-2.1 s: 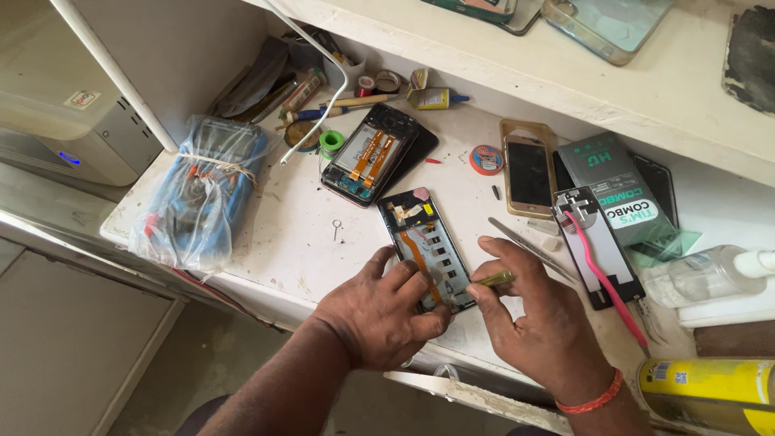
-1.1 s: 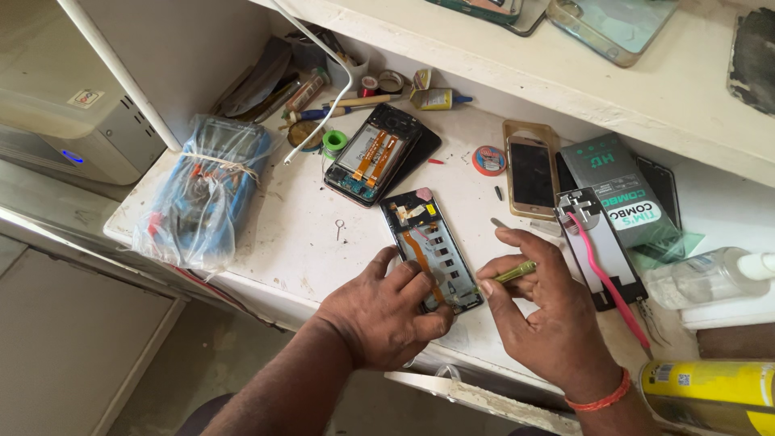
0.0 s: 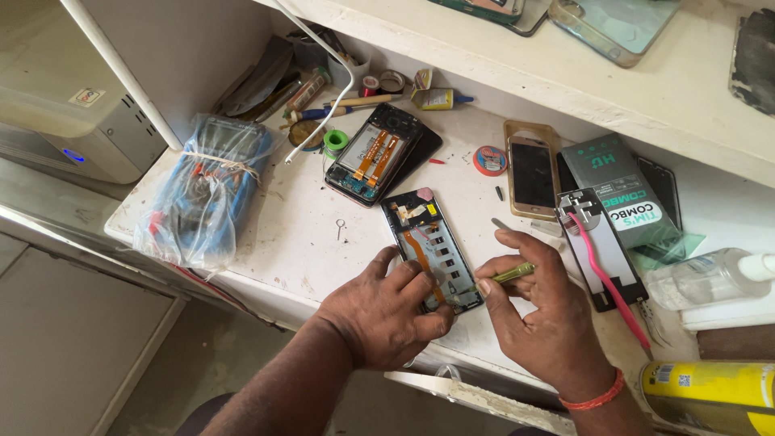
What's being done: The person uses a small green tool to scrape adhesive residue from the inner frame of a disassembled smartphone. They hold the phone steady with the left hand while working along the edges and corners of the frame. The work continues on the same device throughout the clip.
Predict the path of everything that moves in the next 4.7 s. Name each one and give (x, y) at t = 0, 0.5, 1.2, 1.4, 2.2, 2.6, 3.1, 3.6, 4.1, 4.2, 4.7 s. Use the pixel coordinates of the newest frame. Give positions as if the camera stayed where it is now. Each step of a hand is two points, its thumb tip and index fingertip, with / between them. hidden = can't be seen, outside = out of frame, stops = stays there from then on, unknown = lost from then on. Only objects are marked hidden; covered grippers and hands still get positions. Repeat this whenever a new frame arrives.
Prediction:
small green screwdriver: (507, 275) (506, 276) (496, 280) (496, 280) (511, 280) (481, 297) (462, 299) (461, 301) (466, 300) (464, 302) (470, 288)
right hand: (483, 286)/(502, 230) (483, 286)/(502, 231) (475, 290)/(492, 238) (473, 294)/(494, 239) (488, 295)/(511, 238) (473, 308)/(470, 296) (479, 306)/(467, 296) (476, 304)/(476, 298) (481, 308)/(465, 296) (479, 308)/(462, 299) (477, 301)/(467, 285)

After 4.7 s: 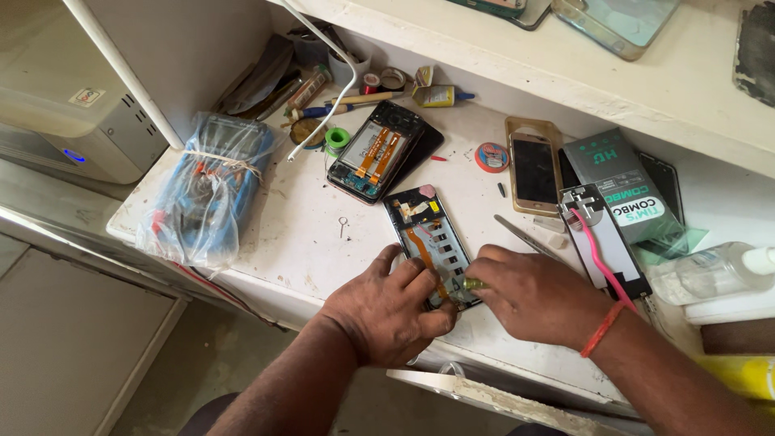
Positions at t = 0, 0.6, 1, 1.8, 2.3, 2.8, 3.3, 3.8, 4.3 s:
right hand: (479, 298)/(470, 282) (480, 298)/(470, 283) (489, 303)/(470, 289) (482, 301)/(466, 285) (476, 304)/(467, 288) (476, 302)/(466, 288) (476, 301)/(469, 288) (469, 298)/(479, 287) (469, 296)/(492, 286)

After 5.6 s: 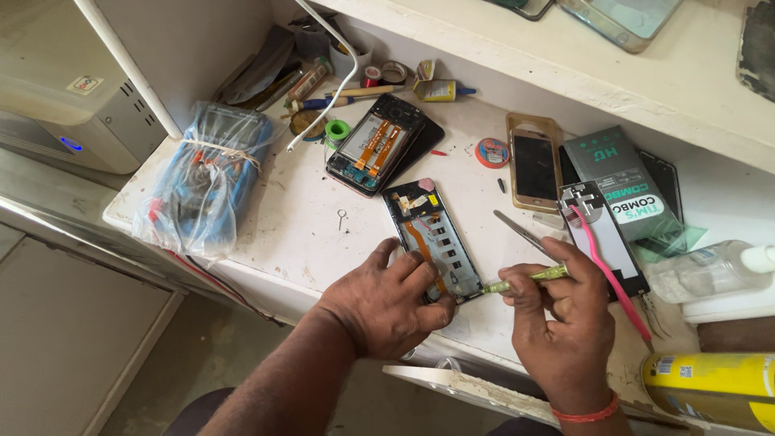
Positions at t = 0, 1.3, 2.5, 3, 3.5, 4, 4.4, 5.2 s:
small green screwdriver: (518, 282) (498, 281) (501, 269) (498, 265) (503, 263) (502, 263) (499, 263) (491, 265)
left hand: (427, 328)/(450, 306) (430, 327)/(449, 308) (427, 328)/(447, 307) (429, 321)/(451, 291) (433, 321)/(446, 285) (430, 323)/(452, 296) (430, 325)/(451, 300) (433, 326)/(447, 303)
right hand: (512, 278)/(550, 241) (481, 289)/(502, 246) (483, 284)/(492, 241) (484, 278)/(484, 227) (486, 280)/(496, 226) (482, 279)/(491, 216) (478, 275)/(493, 221) (483, 273)/(479, 226)

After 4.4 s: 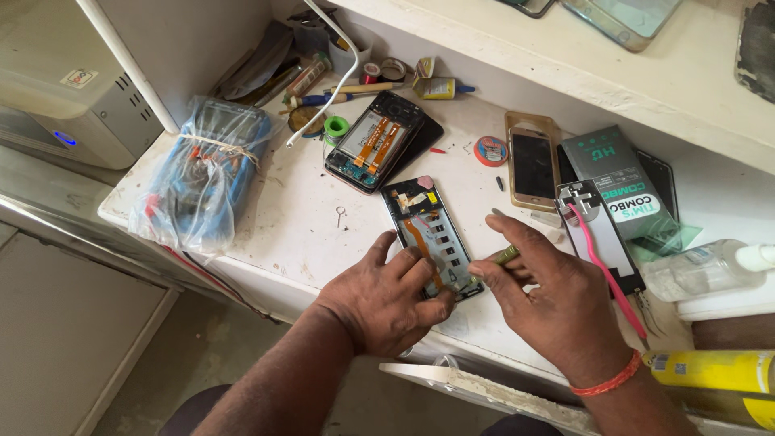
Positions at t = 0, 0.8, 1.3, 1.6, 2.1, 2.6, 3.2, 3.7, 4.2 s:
left hand: (428, 323)/(449, 298) (431, 323)/(444, 300) (432, 317)/(440, 278) (431, 320)/(432, 275) (432, 322)/(434, 279) (428, 328)/(447, 301) (428, 324)/(434, 304) (439, 307)/(442, 290) (436, 305)/(438, 288)
right hand: (477, 272)/(492, 219) (481, 270)/(478, 224) (476, 278)/(480, 214) (470, 280)/(475, 221) (476, 279)/(484, 217) (475, 277)/(484, 215) (476, 273)/(491, 211) stops

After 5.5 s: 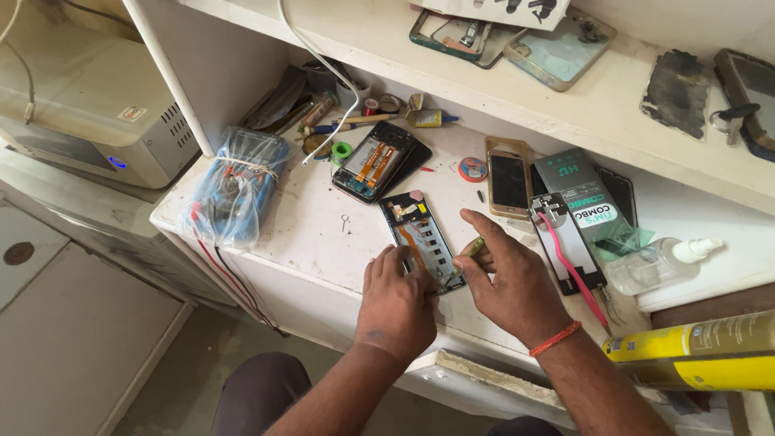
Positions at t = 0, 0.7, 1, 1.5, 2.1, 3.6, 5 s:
left hand: (430, 298)/(432, 286) (434, 307)/(430, 279) (421, 292)/(427, 279) (427, 289)/(423, 285) (423, 284)/(420, 282) (421, 305)/(441, 287) (417, 346)/(438, 297)

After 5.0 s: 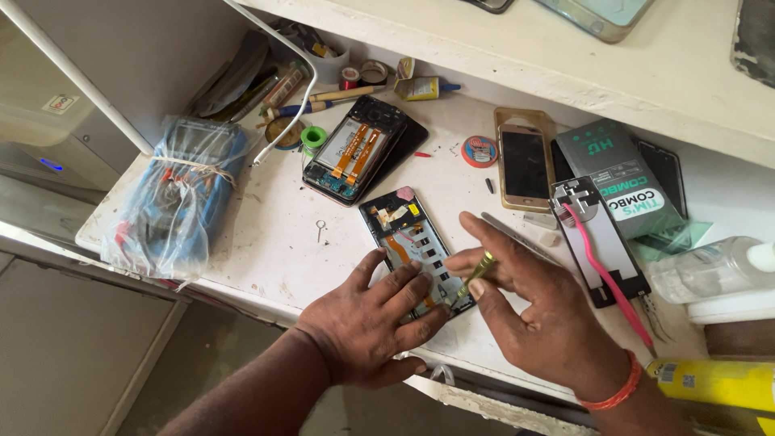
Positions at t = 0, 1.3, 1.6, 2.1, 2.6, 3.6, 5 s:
small green screwdriver: (473, 275) (478, 273) (482, 272) (482, 271) (488, 266) (528, 263) (475, 289)
right hand: (477, 289)/(468, 219) (478, 285)/(477, 218) (480, 285)/(478, 219) (477, 288)/(479, 222) (476, 281)/(481, 217) (514, 278)/(519, 214) (473, 297)/(467, 287)

